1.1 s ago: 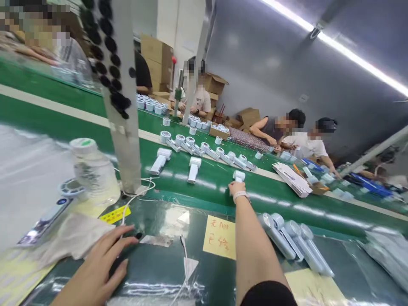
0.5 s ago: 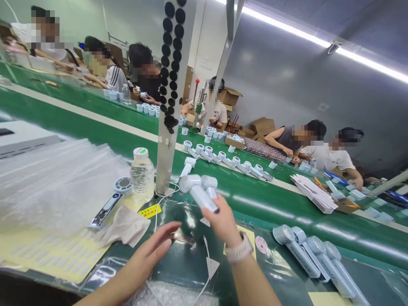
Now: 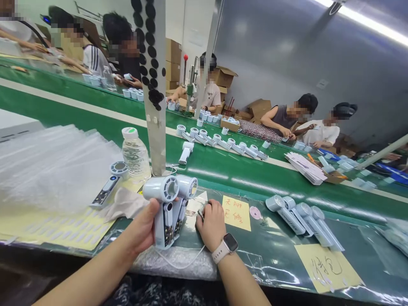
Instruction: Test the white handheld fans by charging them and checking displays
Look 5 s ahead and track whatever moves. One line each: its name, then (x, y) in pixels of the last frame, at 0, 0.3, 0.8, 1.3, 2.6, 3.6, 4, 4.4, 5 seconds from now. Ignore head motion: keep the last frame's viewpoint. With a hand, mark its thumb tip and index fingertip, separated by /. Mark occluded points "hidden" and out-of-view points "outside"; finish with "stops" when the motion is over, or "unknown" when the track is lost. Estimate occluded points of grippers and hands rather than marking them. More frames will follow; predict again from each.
white handheld fan: (183, 202) (168, 193) (171, 192) (166, 197) (211, 216) (207, 225) (207, 224) (209, 223) (208, 228)
white handheld fan: (163, 208) (149, 201) (151, 202) (143, 209) (179, 211) (173, 208) (178, 212) (179, 213) (182, 221)
white charging cable: (182, 266) (166, 296) (154, 298) (154, 297) (162, 202) stops
left hand: (160, 201)/(172, 201) (124, 200)/(160, 199) (125, 200)/(161, 206) (111, 214)/(156, 214) (186, 232)/(190, 222) (180, 217)/(185, 207) (185, 222)/(188, 216) (186, 224)/(187, 221) (182, 214)/(185, 213)
right hand: (201, 214)/(201, 213) (175, 246)/(174, 242) (161, 248)/(159, 264) (175, 236)/(174, 258) (204, 231)/(202, 221) (204, 228)/(199, 227) (203, 227)/(199, 226) (205, 227)/(200, 226) (221, 221)/(203, 222)

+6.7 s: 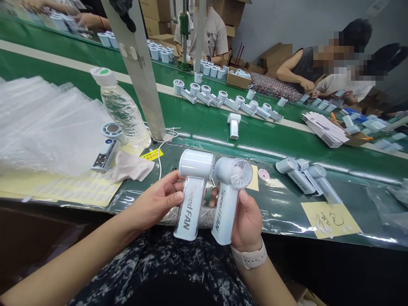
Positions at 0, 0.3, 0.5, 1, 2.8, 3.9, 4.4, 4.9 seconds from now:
white handheld fan: (228, 197) (225, 196) (221, 196) (224, 201) (270, 198) hidden hidden (270, 174)
white handheld fan: (193, 192) (193, 192) (191, 191) (196, 196) (98, 166) hidden hidden (286, 174)
white handheld fan: (234, 125) (234, 125) (234, 125) (234, 125) (234, 125) (234, 125) (263, 124) (166, 142)
white handheld fan: (107, 146) (107, 146) (107, 146) (107, 146) (107, 146) hidden hidden (129, 176)
left hand: (187, 195)/(197, 177) (187, 196)/(197, 177) (189, 193)/(199, 179) (193, 200)/(189, 190) (144, 179)/(142, 165) unknown
right hand: (241, 187)/(225, 185) (235, 185)/(226, 176) (236, 186)/(232, 169) (233, 190)/(223, 178) (234, 206)/(245, 181) (253, 142)/(257, 135) (242, 143)/(246, 140) (210, 158)/(202, 154)

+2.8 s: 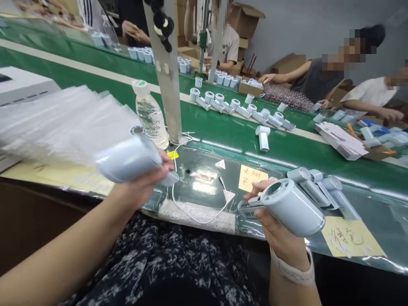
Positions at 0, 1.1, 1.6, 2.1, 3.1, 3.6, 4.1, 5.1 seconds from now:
white handheld fan: (284, 205) hidden hidden (284, 182) stops
white handheld fan: (134, 162) hidden hidden (300, 183) stops
white handheld fan: (263, 138) (263, 138) (268, 141) (205, 158) (188, 149) (194, 156) (192, 159) (200, 157)
white handheld fan: (137, 131) hidden hidden (146, 170) (160, 159) (168, 162) (163, 163) (176, 157)
white charging cable: (194, 219) (194, 219) (194, 219) (194, 219) (178, 241) (176, 243) (176, 237) (177, 234)
right hand: (249, 208)/(259, 185) (266, 150)/(270, 143) (254, 150)/(257, 147) (225, 163)/(217, 158) (182, 208)/(184, 214) (183, 205)/(183, 216) (191, 196)/(192, 211) (188, 196)/(191, 210)

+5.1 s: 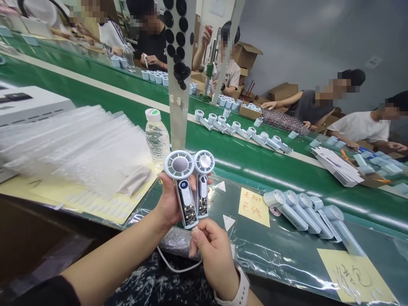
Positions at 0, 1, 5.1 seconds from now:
white handheld fan: (203, 181) (199, 192) (167, 190)
white handheld fan: (184, 187) (172, 198) (145, 202)
left hand: (161, 175)/(194, 191) (146, 181)/(186, 198) (119, 194)/(167, 182)
right hand: (191, 226)/(192, 240) (196, 232)/(195, 246) unknown

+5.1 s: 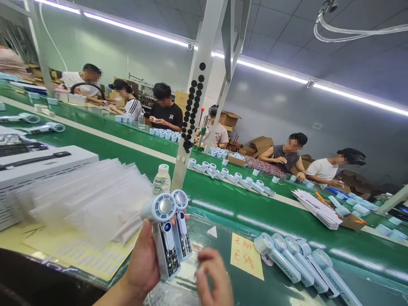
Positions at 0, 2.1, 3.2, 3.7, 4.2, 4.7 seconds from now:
white handheld fan: (164, 233) (121, 246) (198, 277) (199, 285) (198, 280) (200, 287)
left hand: (156, 222)/(177, 220) (126, 246)/(128, 231) (203, 298)/(208, 275) outside/(203, 277) (202, 301)/(204, 273) outside/(205, 273)

